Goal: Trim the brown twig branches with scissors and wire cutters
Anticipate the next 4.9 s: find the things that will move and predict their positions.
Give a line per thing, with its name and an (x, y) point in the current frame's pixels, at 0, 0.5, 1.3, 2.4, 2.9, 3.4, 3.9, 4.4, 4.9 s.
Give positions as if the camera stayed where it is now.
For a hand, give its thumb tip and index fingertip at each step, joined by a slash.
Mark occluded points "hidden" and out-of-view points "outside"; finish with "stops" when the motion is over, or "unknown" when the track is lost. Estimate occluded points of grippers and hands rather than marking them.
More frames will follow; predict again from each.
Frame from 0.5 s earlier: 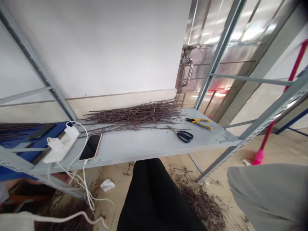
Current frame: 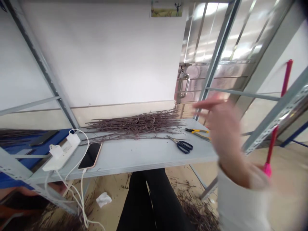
black-handled scissors: (180, 144) (180, 144) (180, 144) (191, 141) (194, 143) stops
brown twig branch: hidden hidden hidden hidden hidden (133, 117) (131, 113) (127, 107) (134, 78)
brown twig branch: hidden hidden hidden hidden hidden (135, 116) (133, 111) (129, 101) (139, 63)
long thin brown twig: (130, 137) (130, 137) (132, 133) (130, 131) hidden hidden hidden hidden hidden

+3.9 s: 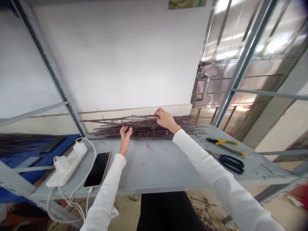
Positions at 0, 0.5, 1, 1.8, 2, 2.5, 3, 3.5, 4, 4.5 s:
brown twig branch: (142, 120) (138, 113) (150, 80) (189, 150) (186, 158) (185, 145) (163, 119) (165, 117) (162, 117) (167, 120)
brown twig branch: (144, 117) (141, 107) (157, 61) (193, 143) (191, 152) (199, 148) (182, 120) (184, 117) (172, 117) (173, 121)
left hand: (130, 130)/(126, 127) (137, 122)/(135, 119) (148, 128)/(147, 125) (151, 166)/(167, 174) (154, 170)/(179, 187) (187, 181)/(181, 175) (172, 171)/(171, 164) (163, 182)/(167, 191) (161, 172)/(162, 173) (164, 173)/(165, 174)
right hand: (156, 117)/(154, 117) (161, 106)/(158, 107) (184, 67)/(179, 72) (223, 125)/(205, 128) (202, 131)/(191, 131) (223, 148)/(235, 135) (184, 176)/(183, 183) (180, 174)/(176, 174) (174, 176)/(172, 187) (179, 178)/(180, 191)

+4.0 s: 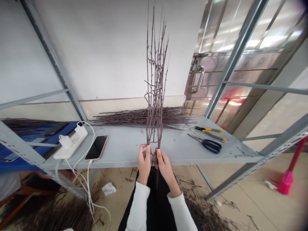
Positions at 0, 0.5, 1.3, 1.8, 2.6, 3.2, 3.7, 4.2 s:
brown twig branch: (152, 103) (156, 106) (150, 112) (154, 115) (192, 110) (203, 121) (185, 118) (158, 116)
brown twig branch: (160, 103) (161, 106) (149, 105) (155, 109) (191, 92) (156, 107) (150, 106) (168, 115)
left hand: (148, 146)/(149, 149) (150, 148)/(152, 150) (149, 151)/(151, 157) (153, 158)/(156, 165) (163, 137)/(162, 140) (163, 138)/(162, 143) (160, 138)/(159, 137) (142, 137)/(142, 132)
right hand: (158, 150)/(156, 159) (162, 151)/(163, 162) (158, 147)/(161, 158) (162, 150)/(162, 161) (177, 140)/(178, 144) (176, 136)/(182, 143) (172, 128)/(180, 134) (186, 146)/(191, 153)

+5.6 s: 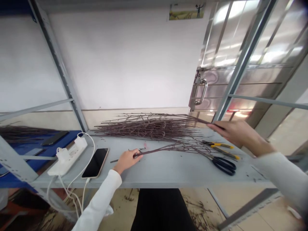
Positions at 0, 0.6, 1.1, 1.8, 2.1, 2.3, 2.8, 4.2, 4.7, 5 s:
brown twig branch: (166, 148) (166, 149) (170, 144) (172, 126) (169, 125) (168, 120) (164, 118) hidden hidden (133, 111)
brown twig branch: (171, 118) (153, 119) hidden hidden hidden hidden hidden hidden hidden hidden
small twig offcut: hidden hidden hidden hidden hidden hidden hidden (171, 162) (183, 167) (224, 204)
left hand: (141, 156)/(139, 157) (142, 156)/(140, 157) (145, 162)/(139, 170) (165, 168)/(162, 180) (163, 167)/(160, 179) (162, 166)/(159, 178) (159, 167)/(160, 172) unknown
right hand: (217, 115)/(217, 125) (174, 133)/(174, 127) (188, 164)/(193, 156) (172, 169)/(170, 176) (169, 169)/(167, 170) (167, 170)/(162, 170) (167, 175)/(162, 172) (167, 159)/(165, 162) (184, 169)/(182, 181) (215, 203)/(226, 213)

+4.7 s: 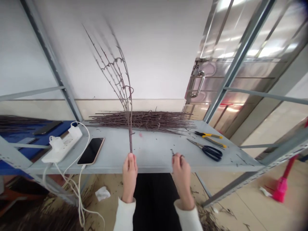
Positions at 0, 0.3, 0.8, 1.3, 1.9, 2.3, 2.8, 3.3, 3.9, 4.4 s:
brown twig branch: hidden (127, 101) (168, 124) (181, 126) (177, 111) (176, 112) (179, 111) (167, 109) (178, 115) (167, 115)
small twig offcut: (174, 154) (209, 185) hidden hidden hidden hidden hidden hidden hidden hidden
right hand: (176, 156)/(173, 167) (201, 185)/(209, 192) (179, 159)/(172, 160) (169, 146)/(167, 157) (161, 149)/(160, 157) (171, 136)/(169, 142) (173, 137)/(169, 141) (170, 151)/(165, 150) (170, 147)/(167, 130) (159, 148)/(158, 145)

